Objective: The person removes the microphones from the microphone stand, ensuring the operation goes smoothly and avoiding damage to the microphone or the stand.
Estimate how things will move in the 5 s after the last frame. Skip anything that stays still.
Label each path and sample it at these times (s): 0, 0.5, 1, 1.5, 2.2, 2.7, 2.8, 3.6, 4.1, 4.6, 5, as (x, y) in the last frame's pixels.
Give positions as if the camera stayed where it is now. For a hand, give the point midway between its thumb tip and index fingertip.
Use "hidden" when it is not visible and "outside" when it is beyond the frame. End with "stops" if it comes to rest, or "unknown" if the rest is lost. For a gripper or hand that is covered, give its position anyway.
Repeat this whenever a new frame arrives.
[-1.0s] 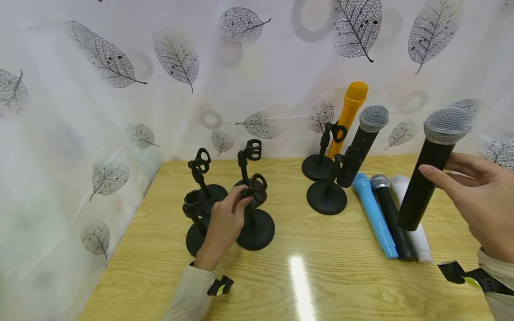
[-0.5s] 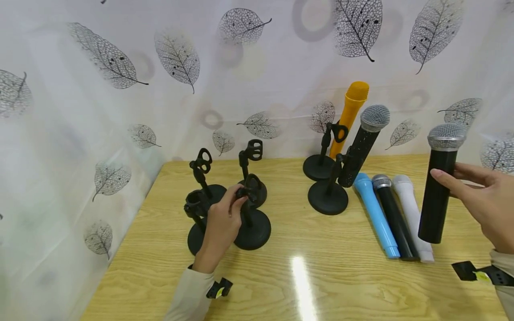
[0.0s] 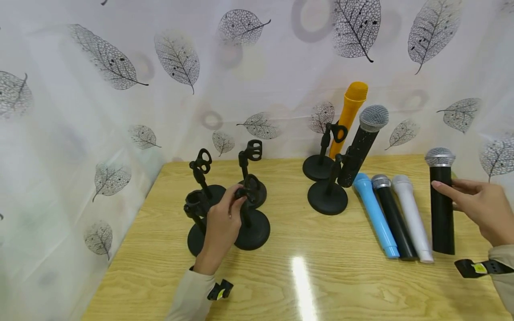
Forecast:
plain black microphone with silver head: (442, 202) (437, 210) (430, 209) (426, 208) stops
speckled black microphone with mesh head: (361, 145) (361, 145) (361, 145) (361, 145) (361, 145) (361, 145) (361, 145) (361, 145) (361, 145) (357, 152) (357, 158)
black microphone stand with round base: (330, 186) (330, 186) (330, 186) (330, 186) (330, 186) (330, 186) (330, 186) (333, 186) (334, 187) (332, 193) (330, 197)
left hand: (244, 192) (244, 192) (241, 202) (255, 236) (300, 237) (317, 205) (320, 198) (336, 166) (340, 166) (338, 175) (335, 182)
right hand: (449, 181) (439, 194) (437, 199) (435, 200) (438, 202) (436, 195) (429, 194) (378, 199) (361, 203) (361, 201) (358, 199)

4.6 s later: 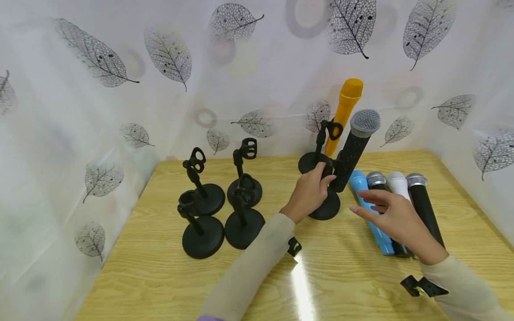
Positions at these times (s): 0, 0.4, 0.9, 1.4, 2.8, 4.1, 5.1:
speckled black microphone with mesh head: (353, 150) (352, 156) (348, 163) (345, 172) (335, 186) (345, 184) (384, 167)
black microphone stand with round base: (327, 192) (325, 196) (320, 203) (317, 213) (308, 227) stops
left hand: (333, 173) (330, 180) (325, 189) (322, 197) (310, 214) (309, 215) (306, 215)
right hand: (356, 200) (354, 197) (351, 186) (341, 180) (329, 194) (335, 195) (377, 173)

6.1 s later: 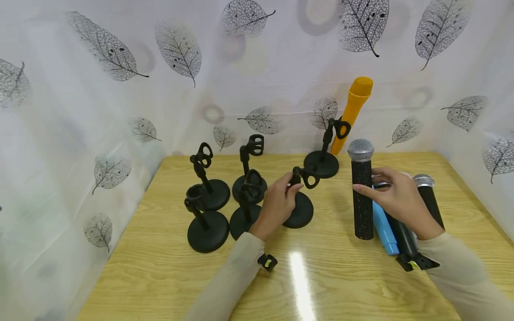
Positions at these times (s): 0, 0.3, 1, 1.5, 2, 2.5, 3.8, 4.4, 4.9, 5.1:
speckled black microphone with mesh head: (362, 189) (361, 197) (362, 206) (362, 210) (369, 211) stops
black microphone stand with round base: (298, 198) (297, 190) (296, 179) (294, 173) (292, 171) stops
left hand: (301, 182) (300, 174) (297, 162) (293, 154) (291, 151) (288, 152) (325, 158) (328, 134) (331, 132) (332, 134)
right hand: (363, 178) (358, 184) (357, 200) (354, 202) (353, 197) (352, 203) (353, 191) (350, 203) stops

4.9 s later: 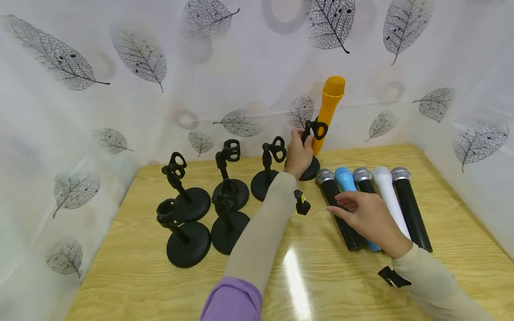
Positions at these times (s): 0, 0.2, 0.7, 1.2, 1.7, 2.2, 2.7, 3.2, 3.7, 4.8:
orange microphone: (327, 112) (327, 113) (330, 119) (332, 125) (336, 133) (337, 142) (337, 153) (334, 163) (326, 172) (312, 181)
black microphone stand with round base: (309, 152) (309, 153) (310, 159) (311, 166) (312, 176) (312, 185) (311, 196) (307, 205) (301, 214) (288, 225)
left hand: (308, 131) (309, 133) (313, 138) (314, 145) (316, 154) (318, 165) (317, 179) (313, 189) (305, 198) (290, 211)
right hand: (333, 205) (333, 206) (331, 206) (330, 203) (332, 196) (337, 186) (339, 166) (327, 167) (318, 177) (306, 187)

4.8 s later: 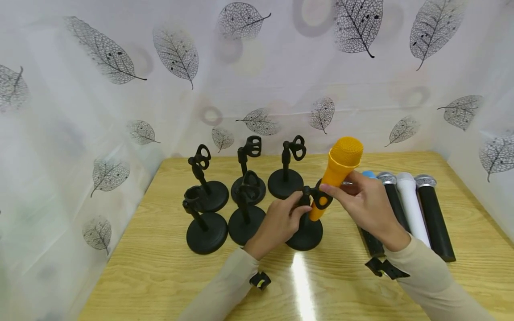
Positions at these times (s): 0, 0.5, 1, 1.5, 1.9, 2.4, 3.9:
orange microphone: (334, 177) (338, 173) (347, 163) (363, 149) (378, 144) (388, 148) (340, 213)
black microphone stand with round base: (307, 219) (306, 221) (305, 221) (304, 221) (305, 221) (299, 217) (296, 209)
left hand: (308, 206) (308, 207) (306, 208) (305, 210) (304, 210) (302, 204) (298, 195)
right hand: (326, 184) (329, 180) (337, 171) (349, 159) (365, 150) (375, 155) (336, 201)

